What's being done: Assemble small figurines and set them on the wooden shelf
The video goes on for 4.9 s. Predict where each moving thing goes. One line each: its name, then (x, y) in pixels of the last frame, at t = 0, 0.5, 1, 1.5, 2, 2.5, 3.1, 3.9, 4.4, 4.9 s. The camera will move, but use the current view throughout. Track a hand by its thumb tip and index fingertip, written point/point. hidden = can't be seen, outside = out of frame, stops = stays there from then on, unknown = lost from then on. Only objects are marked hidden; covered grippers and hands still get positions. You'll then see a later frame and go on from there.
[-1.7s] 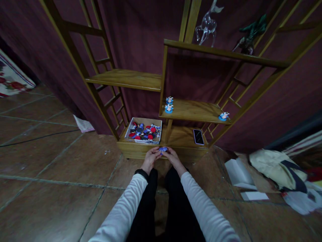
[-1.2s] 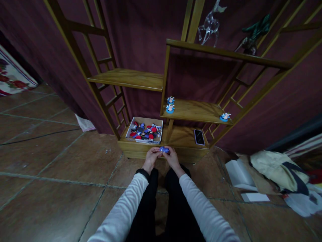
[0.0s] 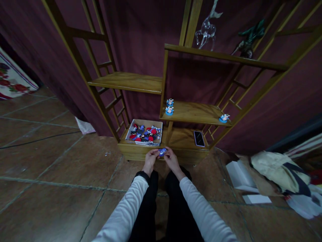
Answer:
left hand: (161, 152)/(159, 151) (163, 153)/(162, 151) (164, 154)/(163, 151) (165, 154)/(165, 150) (167, 157)/(166, 152) (166, 156)/(164, 152) (166, 156)/(163, 153) (166, 156)/(163, 153) (166, 157)/(163, 151) (164, 158)/(165, 152)
right hand: (165, 156)/(165, 148) (165, 154)/(165, 151) (167, 153)/(167, 152) (167, 152)/(168, 152) (167, 152)/(169, 153) (167, 152)/(168, 153) (167, 153)/(168, 153) (166, 153)/(167, 152) stops

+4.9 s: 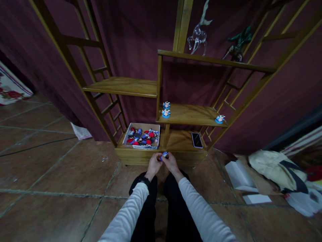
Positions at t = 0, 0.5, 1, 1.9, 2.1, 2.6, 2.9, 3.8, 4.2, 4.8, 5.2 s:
left hand: (162, 162)/(163, 156) (164, 162)/(163, 156) (170, 165)/(168, 159) (165, 161)/(164, 156) stops
right hand: (163, 157)/(164, 156) (164, 158)/(164, 152) (169, 160)/(166, 154) (168, 155)/(166, 153) (166, 157)/(164, 156) (166, 158)/(166, 160) unknown

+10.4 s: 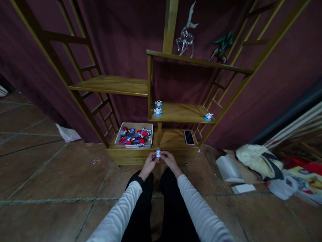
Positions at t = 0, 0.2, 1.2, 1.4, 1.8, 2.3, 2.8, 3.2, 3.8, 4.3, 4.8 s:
small purple and white figurine: (158, 155) (160, 155) (165, 152) (168, 148) (175, 137) (183, 118) (180, 114) (180, 113) (178, 117) (160, 154) (159, 155)
right hand: (160, 156)/(159, 154) (161, 155)/(160, 151) (165, 152)/(165, 149) (170, 147)/(169, 144) (178, 136)/(177, 134) (184, 118)/(184, 114) (180, 114)/(179, 110) (180, 114)/(179, 108) (175, 118)/(175, 115) (159, 154)/(159, 150) (160, 157)/(158, 155)

